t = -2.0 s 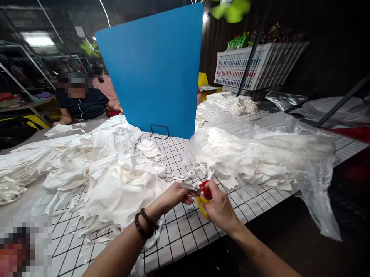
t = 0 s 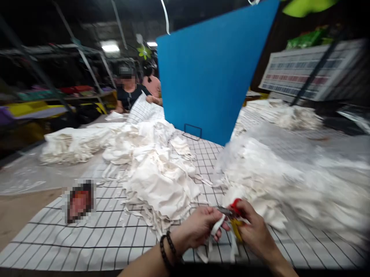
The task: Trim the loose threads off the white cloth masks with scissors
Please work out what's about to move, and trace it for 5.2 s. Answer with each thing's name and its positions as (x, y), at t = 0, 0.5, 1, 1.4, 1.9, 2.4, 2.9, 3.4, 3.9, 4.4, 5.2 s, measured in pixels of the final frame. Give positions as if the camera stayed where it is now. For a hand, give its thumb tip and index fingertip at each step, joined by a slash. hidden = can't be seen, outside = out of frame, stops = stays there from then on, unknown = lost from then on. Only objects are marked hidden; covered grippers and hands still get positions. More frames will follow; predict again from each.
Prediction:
scissors with red and yellow handles: (233, 215) (237, 205) (242, 194) (240, 212) (265, 232) (251, 238) (248, 238) (247, 239) (238, 206) (289, 213) hidden
white cloth mask: (234, 206) (227, 202) (219, 197) (226, 200) (232, 204) (233, 202) (233, 202) (233, 202) (228, 216) (251, 217) (241, 237)

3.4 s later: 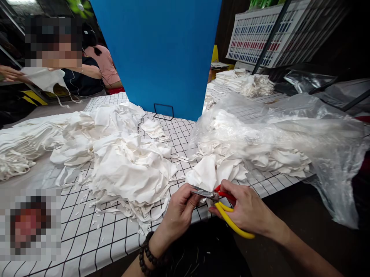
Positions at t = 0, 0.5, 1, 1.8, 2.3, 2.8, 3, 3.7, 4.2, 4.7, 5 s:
scissors with red and yellow handles: (218, 200) (211, 174) (248, 169) hidden hidden (201, 183) (213, 181) (213, 200) (215, 203) (215, 204) (232, 176)
white cloth mask: (203, 173) (201, 187) (220, 182) (211, 203) (203, 182) (167, 179) (177, 177) (179, 176) (179, 175) (180, 176) (177, 170)
left hand: (199, 194)/(203, 202) (207, 217)/(210, 225) (206, 207)/(211, 211) (192, 188)/(192, 186) (210, 211)/(218, 209) (179, 186)/(188, 189) (183, 187)/(191, 188) (192, 197)/(198, 203) (193, 199)/(198, 208) (194, 201)/(199, 208) (149, 146)/(153, 150)
right hand: (216, 209)/(225, 201) (207, 180)/(216, 175) (232, 171)/(239, 170) unknown

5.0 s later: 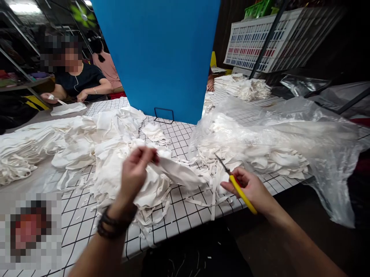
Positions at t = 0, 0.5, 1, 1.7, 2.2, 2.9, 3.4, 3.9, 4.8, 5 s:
scissors with red and yellow handles: (232, 178) (229, 167) (242, 169) (263, 166) (228, 176) (226, 203) (222, 203) (223, 205) (243, 181) (215, 181)
white cloth mask: (178, 172) (132, 167) stops
white cloth mask: (223, 178) (222, 181) (228, 175) (229, 168) (207, 176) (219, 179) (218, 178) (218, 178) (199, 184) (190, 183)
left hand: (151, 150)/(155, 153) (179, 162)/(173, 163) (224, 198)/(217, 194) (219, 187)/(224, 187) (190, 188)/(196, 192) (201, 195)/(208, 207) (203, 196)/(209, 208) (204, 197)/(210, 207) (161, 176)/(165, 179) (154, 176)/(158, 179)
right hand: (222, 186)/(233, 184) (223, 170)/(233, 171) (233, 172)/(240, 170) (245, 166)/(250, 162) (215, 180)/(223, 178) (222, 214)/(230, 202) (218, 213)/(227, 203) (221, 210)/(230, 207) (232, 183)/(240, 179) (214, 187)/(215, 180)

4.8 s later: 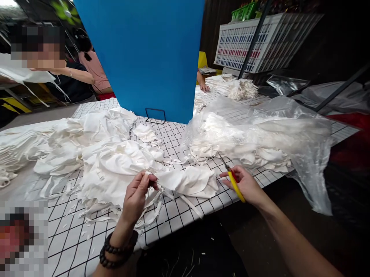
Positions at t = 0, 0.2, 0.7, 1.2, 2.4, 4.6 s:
scissors with red and yellow handles: (231, 176) (205, 179) (228, 164) (266, 142) (162, 190) (198, 191)
white cloth mask: (188, 182) (180, 181) (187, 184) (212, 180) (174, 176) (167, 182)
left hand: (150, 177)/(155, 179) (144, 177)/(148, 180) (141, 184)/(147, 190) (170, 200)/(178, 207) (162, 214)/(161, 218) (162, 196)/(170, 196)
right hand: (221, 179)/(229, 175) (204, 184)/(205, 177) (217, 167)/(224, 160) (244, 145)/(250, 141) (166, 197)/(168, 190) (192, 207)/(195, 192)

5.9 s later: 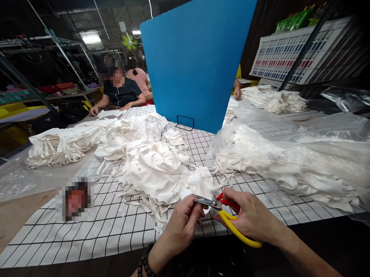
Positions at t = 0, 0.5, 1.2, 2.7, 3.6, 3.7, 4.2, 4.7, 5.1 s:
scissors with red and yellow handles: (222, 208) (221, 209) (228, 173) (205, 254) (229, 201) (232, 207) (241, 209) (241, 211) (239, 213)
white cloth mask: (199, 183) (201, 183) (160, 165) stops
white cloth mask: hidden hidden hidden (258, 171) (234, 180) (231, 183) (235, 185) stops
left hand: (202, 204)/(205, 213) (201, 202)/(205, 211) (188, 153)/(186, 156) (237, 196)/(240, 198) (200, 185)/(200, 190) (203, 184)/(203, 190) (219, 196)/(223, 204) (222, 199)/(225, 209) (221, 201)/(224, 209)
right hand: (218, 215)/(227, 209) (217, 216)/(227, 211) (229, 178)/(231, 175) (208, 272)/(209, 255) (223, 204)/(230, 198) (224, 209)/(231, 205) (237, 219)/(244, 209) (235, 219)/(245, 212) (236, 220)/(245, 216)

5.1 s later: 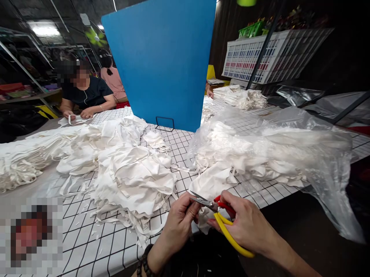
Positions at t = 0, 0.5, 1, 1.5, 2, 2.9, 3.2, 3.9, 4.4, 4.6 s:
scissors with red and yellow handles: (217, 209) (220, 178) (214, 201) (199, 173) (192, 190) (170, 197) (164, 198) (179, 203) stops
white cloth mask: (212, 182) (196, 201) (177, 202) (168, 201) (145, 191) (135, 192) (132, 186) (137, 186) stops
left hand: (199, 202)/(204, 209) (168, 205)/(172, 214) (141, 195)/(139, 205) (119, 186)/(117, 195) (155, 145)/(153, 154) (162, 210)/(170, 211) (153, 206)/(160, 208) (158, 208)/(164, 210) stops
right hand: (215, 218)/(223, 211) (217, 181)/(220, 180) (210, 204)/(213, 198) (194, 175)/(197, 170) (188, 191)/(192, 186) (162, 204)/(168, 194) (156, 204)/(165, 195) (177, 216)/(182, 202) (177, 212)/(186, 202) (176, 214)/(186, 202)

